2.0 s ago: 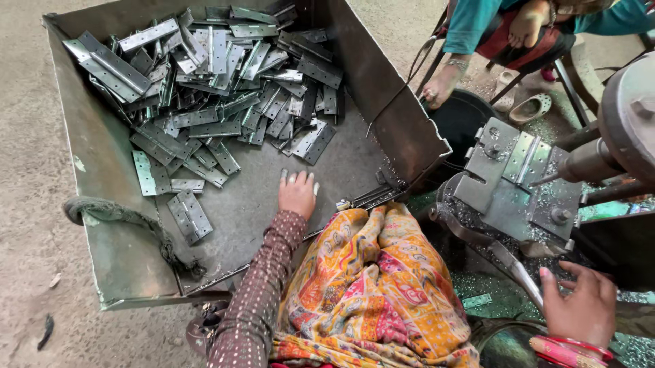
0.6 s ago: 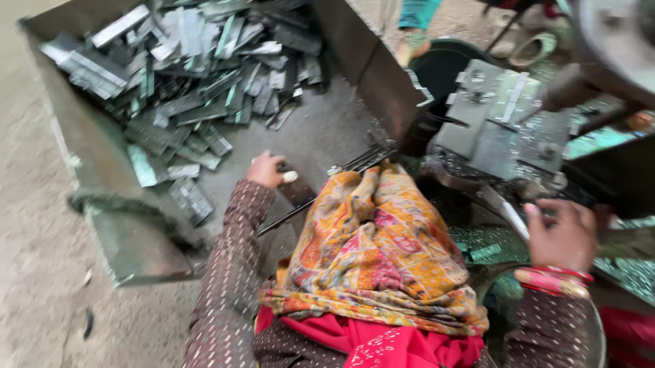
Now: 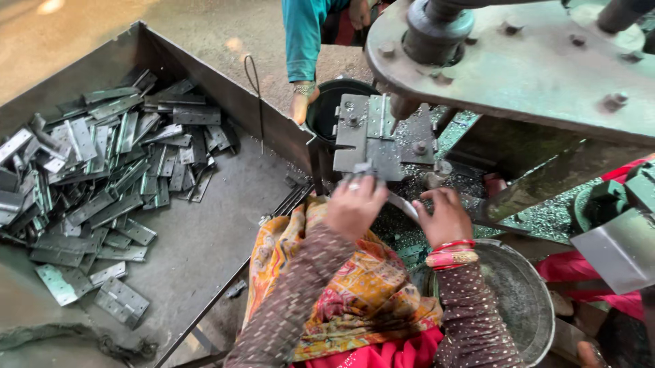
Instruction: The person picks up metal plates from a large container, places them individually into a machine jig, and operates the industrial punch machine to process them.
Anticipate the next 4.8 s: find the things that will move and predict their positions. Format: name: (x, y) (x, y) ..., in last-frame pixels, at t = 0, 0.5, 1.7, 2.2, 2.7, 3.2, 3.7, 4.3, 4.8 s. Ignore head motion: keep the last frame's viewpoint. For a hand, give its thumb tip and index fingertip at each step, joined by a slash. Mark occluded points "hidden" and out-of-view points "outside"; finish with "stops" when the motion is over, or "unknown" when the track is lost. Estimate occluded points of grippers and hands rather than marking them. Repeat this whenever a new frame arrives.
steel hinge plate: (363, 172) (383, 147) (382, 127) (379, 117) (375, 115) (393, 171) (366, 150) (380, 146) (378, 133)
metal machine lever handle: (403, 206) (400, 204) (404, 203) (403, 208) (401, 222) (412, 212) (412, 212) (400, 211) (401, 203)
left hand: (373, 198)/(378, 184) (385, 176)/(376, 162) (380, 155)/(377, 145) (379, 152)/(376, 145) (372, 144)/(371, 139) (390, 192)/(388, 185) (375, 161)/(374, 143) (382, 169)/(374, 152) (377, 158)/(371, 148)
right hand: (414, 201)/(427, 195) (411, 213)/(423, 204) (403, 229)/(422, 221) (402, 233)/(423, 226) (399, 234)/(416, 234) (425, 190)/(458, 176) (428, 193)/(458, 178) (401, 233)/(417, 212) (403, 230)/(421, 220)

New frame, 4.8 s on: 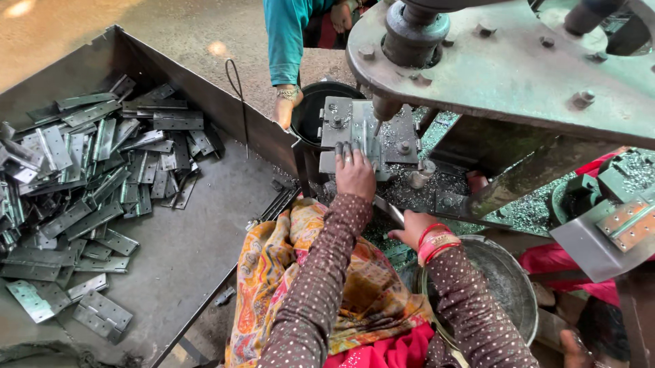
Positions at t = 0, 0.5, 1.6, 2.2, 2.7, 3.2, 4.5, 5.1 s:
steel hinge plate: (366, 143) (365, 145) (358, 120) (366, 126) stops
steel hinge plate: hidden hidden hidden hidden hidden (205, 187) (291, 187) (367, 170)
metal machine lever handle: (391, 212) (388, 225) (399, 233) (427, 227) (427, 227) (427, 227) (401, 222) (394, 223)
left hand: (366, 168)/(360, 158) (365, 171)/(359, 160) (368, 167)/(367, 167) (197, 188)/(165, 180) (191, 166)/(161, 156) (200, 196)/(191, 188) (287, 211)/(292, 197) (371, 195)/(363, 182)
right hand: (393, 239)/(410, 228) (389, 248)/(407, 239) (398, 257)/(416, 248) (443, 210)/(463, 200) unknown

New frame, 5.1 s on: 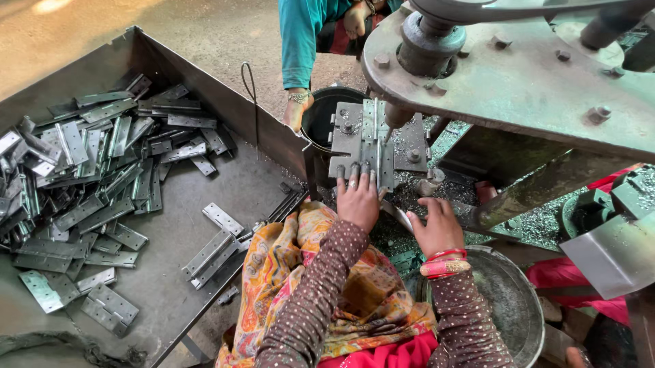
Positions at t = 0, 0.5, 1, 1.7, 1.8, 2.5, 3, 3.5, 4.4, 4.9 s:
steel hinge plate: (375, 163) (377, 155) (377, 160) (373, 145) (370, 148) (376, 132) (373, 128) (370, 122) (353, 157) (372, 157)
metal machine lever handle: (399, 216) (399, 228) (398, 232) (396, 217) (394, 211) (398, 213) (396, 216) (397, 226) (403, 218) (396, 217)
left hand: (378, 187)/(370, 174) (374, 185)/(370, 178) (375, 185)/(370, 181) (372, 172)/(368, 166) (372, 174)/(368, 170) (374, 158)/(369, 152) (370, 158)/(367, 152) (367, 150)/(365, 151) (379, 166)/(376, 156) (378, 181)/(368, 164)
right hand: (408, 215)/(422, 201) (401, 254)/(417, 241) (399, 256)/(416, 248) (400, 243)/(415, 231) (397, 236)/(412, 227) (399, 242)/(416, 235) (395, 241)/(414, 236) (396, 236)/(413, 236) (422, 201)/(441, 191) (407, 210)/(427, 198)

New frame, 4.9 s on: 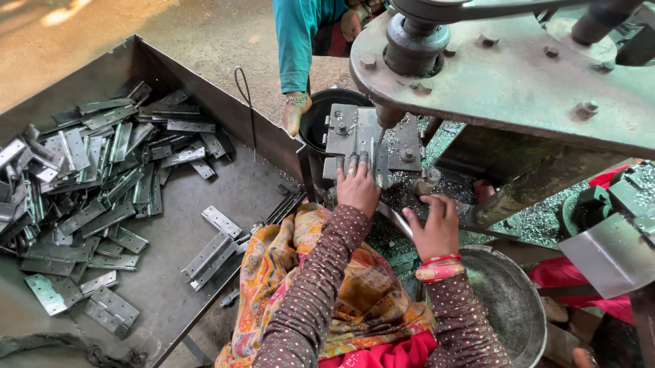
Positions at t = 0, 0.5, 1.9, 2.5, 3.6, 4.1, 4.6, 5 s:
steel hinge plate: (370, 159) (370, 158) (368, 132) (369, 123) stops
steel hinge plate: (209, 257) (209, 257) (209, 257) (209, 257) (220, 249) (333, 156) (372, 163) (373, 161)
metal machine lever handle: (395, 219) (394, 231) (391, 232) (396, 238) (411, 228) (397, 226) (394, 221) (394, 240)
left hand: (377, 184)/(367, 167) (369, 178)/(365, 166) (372, 162)/(367, 158) (369, 156)/(366, 149) (229, 262)/(208, 243) (341, 179)/(315, 160) (379, 189)/(369, 178) (375, 187)/(367, 173)
right hand: (405, 212)/(426, 200) (397, 252)/(413, 240) (390, 255)/(408, 248) (396, 256)/(415, 254) (408, 243)/(424, 241) (396, 244)/(414, 241) (392, 243)/(412, 236) (395, 257)/(412, 254)

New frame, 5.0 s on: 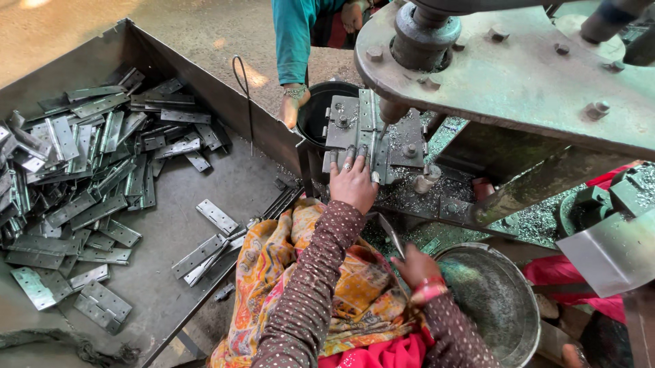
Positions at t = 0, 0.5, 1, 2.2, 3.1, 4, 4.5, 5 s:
steel hinge plate: (372, 154) (370, 132) (371, 130) (368, 143) (360, 157) (371, 155) (368, 134) (369, 125)
metal machine lever handle: (391, 234) (395, 209) (395, 209) (395, 213) (401, 217) (391, 219) (392, 224) (392, 230)
left hand: (373, 181)/(366, 167) (370, 155)/(365, 143) (370, 159)/(366, 151) (370, 172)/(368, 167) (368, 174)/(357, 152) (369, 173)/(364, 163) (365, 165)/(361, 154) (368, 159)/(365, 149)
right hand: (391, 251)/(408, 248) (393, 236)/(413, 232) (392, 235)/(413, 230) (402, 207)/(423, 196) (422, 197)/(451, 182) (391, 245)/(409, 229) (390, 251)/(408, 243) (391, 254)/(408, 248)

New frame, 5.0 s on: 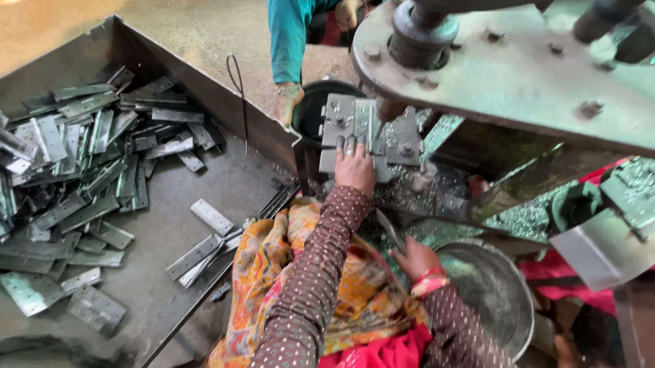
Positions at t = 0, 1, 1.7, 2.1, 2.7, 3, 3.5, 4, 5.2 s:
steel hinge plate: (193, 258) (193, 258) (187, 253) (263, 203) (366, 163) (364, 163) (365, 135) (366, 129) (384, 181)
metal machine lever handle: (390, 230) (408, 216) (400, 215) (392, 214) (386, 215) (387, 240) (390, 226) (391, 217) (403, 224)
left hand: (366, 159)/(363, 149) (261, 217)/(257, 208) (193, 262)/(179, 244) (259, 203)/(257, 182) (370, 182)/(360, 166) (369, 179)/(360, 167) (370, 159)/(363, 152) (368, 157)/(365, 151) (375, 199)/(374, 188)
right hand: (389, 254)/(407, 248) (423, 215)/(439, 202) (417, 213)/(433, 201) (407, 217)/(420, 205) (394, 225)/(409, 212) (388, 261)/(406, 254) (390, 246)/(408, 237) (389, 245)/(409, 237) (410, 202)/(435, 189)

